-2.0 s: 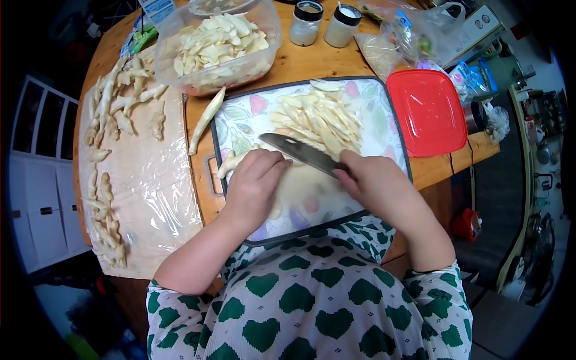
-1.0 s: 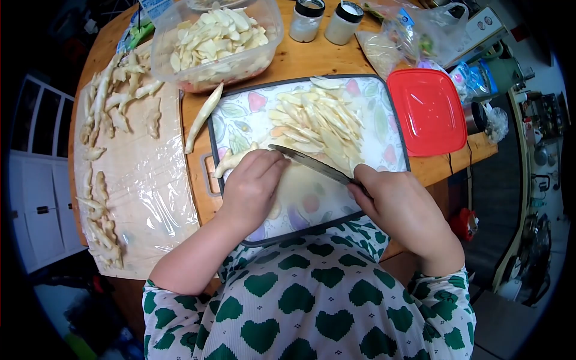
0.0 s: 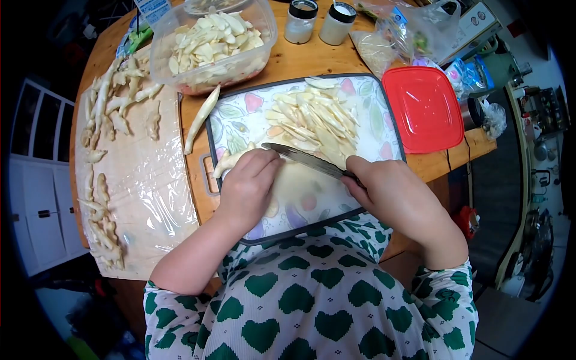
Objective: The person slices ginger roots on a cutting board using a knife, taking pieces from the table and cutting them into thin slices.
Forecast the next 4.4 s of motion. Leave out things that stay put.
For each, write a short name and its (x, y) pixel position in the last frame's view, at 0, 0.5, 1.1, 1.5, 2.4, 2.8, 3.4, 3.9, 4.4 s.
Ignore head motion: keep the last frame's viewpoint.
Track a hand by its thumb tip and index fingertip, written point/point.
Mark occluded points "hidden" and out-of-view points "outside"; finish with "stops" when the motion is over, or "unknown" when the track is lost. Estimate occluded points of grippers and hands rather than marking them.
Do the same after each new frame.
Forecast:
kitchen knife with black handle: (314, 162) (302, 149) (308, 152) (331, 171) (327, 158) (319, 167) (326, 168) (311, 160) (339, 158)
peeled ginger root: (247, 152) (275, 157) (286, 159) (276, 156) (286, 156) (283, 156) (283, 157) (282, 157) (287, 159)
left hand: (273, 172)/(278, 163) (266, 175)/(273, 160) (283, 175)/(290, 162) (286, 173)/(292, 164) (285, 172)/(291, 165) (284, 173)/(291, 163) stops
right hand: (347, 181)/(358, 180) (330, 166)/(339, 163) (342, 174)/(349, 170) (367, 197)/(370, 190) (357, 175)/(362, 174) (358, 190)/(355, 185) (361, 188)/(366, 186) (345, 180)/(348, 179) (367, 179)/(370, 178)

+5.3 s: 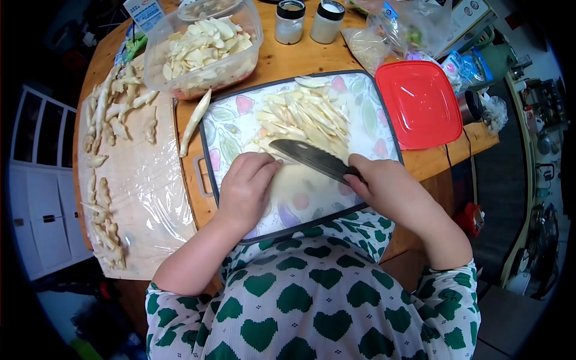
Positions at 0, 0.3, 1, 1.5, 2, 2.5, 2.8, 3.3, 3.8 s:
kitchen knife with black handle: (319, 160) (309, 164) (320, 182) (306, 169) (318, 156) (305, 167) (305, 168) (266, 153) (313, 149)
peeled ginger root: (274, 157) (273, 159) (256, 158) (259, 157) (266, 154) (260, 159) (258, 159) (256, 159) (264, 155)
right hand: (353, 179)/(355, 176) (346, 185)/(351, 182) (365, 207)/(358, 196) (350, 195)/(343, 185) (349, 177)/(353, 177) (348, 187)/(350, 185) (349, 189)/(349, 183) (307, 174)/(304, 169) (341, 168)/(352, 166)

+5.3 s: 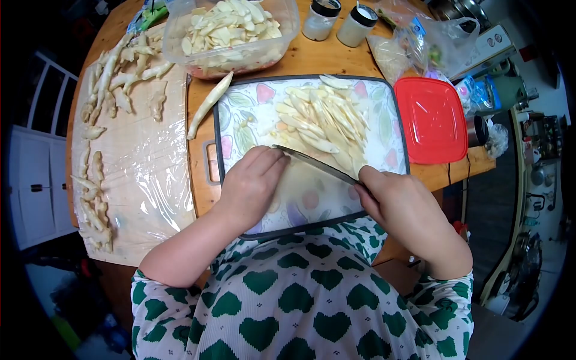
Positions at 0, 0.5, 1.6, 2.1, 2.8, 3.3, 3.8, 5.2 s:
kitchen knife with black handle: (324, 167) (300, 153) (312, 157) (296, 155) (320, 152) (322, 161) (325, 163) (294, 144)
peeled ginger root: (275, 153) (280, 154) (283, 156) (279, 155) (289, 153) (285, 150) (285, 150) (291, 157)
right hand: (361, 191)/(370, 190) (332, 175)/(339, 172) (347, 182)/(354, 179) (332, 177)/(335, 174) (353, 176)/(364, 175) (355, 186)/(363, 183) (359, 187)/(369, 187) (321, 167)/(329, 164)

